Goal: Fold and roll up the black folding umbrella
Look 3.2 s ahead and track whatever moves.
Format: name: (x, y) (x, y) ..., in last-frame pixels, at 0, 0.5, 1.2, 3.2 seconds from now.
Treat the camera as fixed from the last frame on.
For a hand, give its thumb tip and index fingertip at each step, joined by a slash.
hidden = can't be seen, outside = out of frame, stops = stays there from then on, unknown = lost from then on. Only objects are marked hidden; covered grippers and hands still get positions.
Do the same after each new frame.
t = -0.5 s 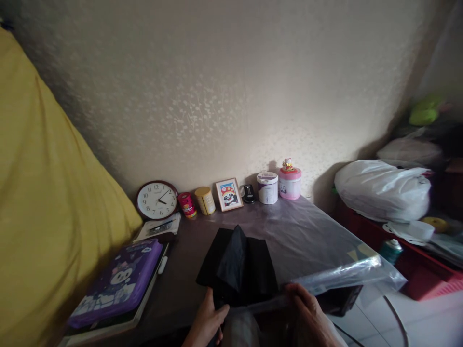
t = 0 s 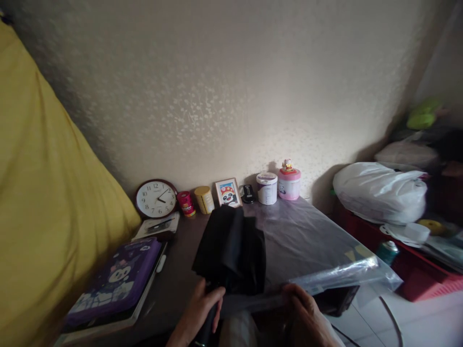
black folding umbrella: (229, 253) (244, 249) (244, 272) (237, 263)
left hand: (227, 286)/(221, 293) (234, 281)/(232, 295) (229, 311)/(225, 287) unknown

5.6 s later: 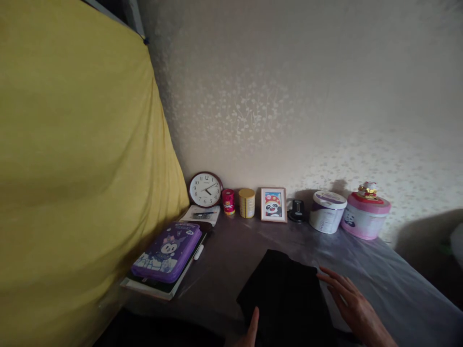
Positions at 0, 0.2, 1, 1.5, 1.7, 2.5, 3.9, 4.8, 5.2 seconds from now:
black folding umbrella: (284, 299) (284, 300) (280, 307) (275, 303) (275, 303) (279, 304) (278, 299) (272, 297) (271, 295)
right hand: (329, 289)/(317, 277) (324, 291)/(312, 279) (292, 263)/(285, 264) (262, 256)/(257, 257) (261, 257)/(258, 259) (266, 260)/(263, 259) (315, 291)/(306, 290) (262, 257)/(256, 257) (260, 257)/(256, 258)

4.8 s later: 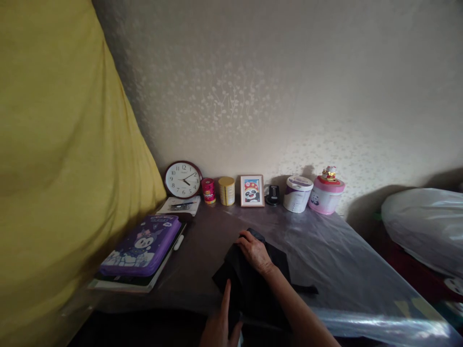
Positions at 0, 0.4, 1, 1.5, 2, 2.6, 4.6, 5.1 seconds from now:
black folding umbrella: (250, 278) (250, 276) (253, 278) (251, 279) (253, 278) (252, 275) (250, 269) (249, 266)
left hand: (234, 321)/(228, 284) (227, 327)/(243, 293) (232, 320)/(238, 294) (233, 321)/(234, 291) (232, 315)/(232, 290) (229, 312)/(231, 288) unknown
right hand: (241, 243)/(236, 244) (239, 243)/(235, 245) (250, 252)/(245, 249) (243, 248)/(239, 247) (278, 241)/(271, 239) (288, 261)/(282, 260) (251, 237)/(244, 235) (244, 236)/(243, 242)

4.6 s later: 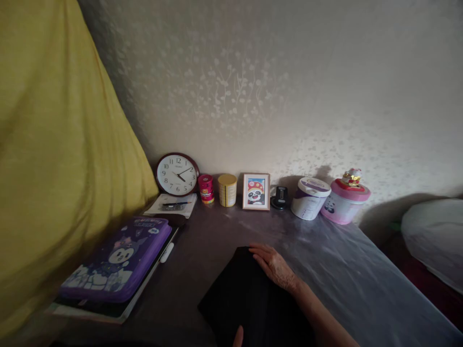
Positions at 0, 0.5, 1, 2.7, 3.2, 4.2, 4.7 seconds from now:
black folding umbrella: (253, 300) (251, 294) (261, 313) (255, 311) (253, 306) (252, 306) (257, 308)
right hand: (255, 256)/(247, 252) (247, 253)/(244, 258) (276, 250)/(268, 247) (250, 254)/(245, 255) (246, 256)/(241, 255) (242, 276)/(236, 274) (283, 254)/(273, 250)

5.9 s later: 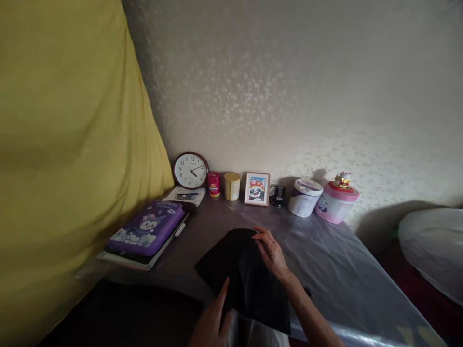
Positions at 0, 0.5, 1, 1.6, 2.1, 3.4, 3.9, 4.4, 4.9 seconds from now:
left hand: (227, 310)/(225, 282) (227, 311)/(224, 285) (226, 313)/(232, 283) (227, 314)/(231, 284) (226, 312)/(228, 283) (224, 306)/(224, 281) (226, 310)/(227, 282) (227, 315)/(228, 281) (233, 311)/(234, 288)
right hand: (258, 240)/(253, 239) (236, 238)/(230, 238) (235, 242)/(230, 239) (245, 234)/(239, 231) (246, 233)/(241, 231) (277, 257)/(273, 257) (245, 237)/(240, 237) (231, 241)/(228, 242) (240, 254)/(236, 255)

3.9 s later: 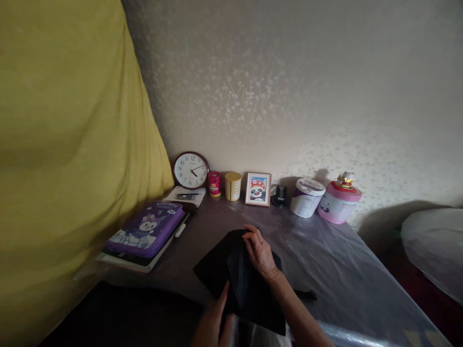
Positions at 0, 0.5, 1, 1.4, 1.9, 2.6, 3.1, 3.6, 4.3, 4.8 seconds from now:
left hand: (228, 315)/(228, 285) (229, 320)/(229, 285) (235, 316)/(236, 292) (233, 320)/(235, 293) (230, 321)/(234, 294) (228, 321)/(231, 294) (227, 322)/(230, 294) (227, 323)/(231, 296) (224, 335)/(232, 298) (225, 335)/(229, 298)
right hand: (247, 239)/(242, 238) (233, 243)/(229, 244) (242, 257)/(238, 257) (250, 237)/(244, 233) (262, 239)/(256, 236) (287, 284)/(279, 275) (281, 280)/(274, 279) (248, 254)/(241, 254) (234, 256)/(228, 253) (244, 247)/(239, 243)

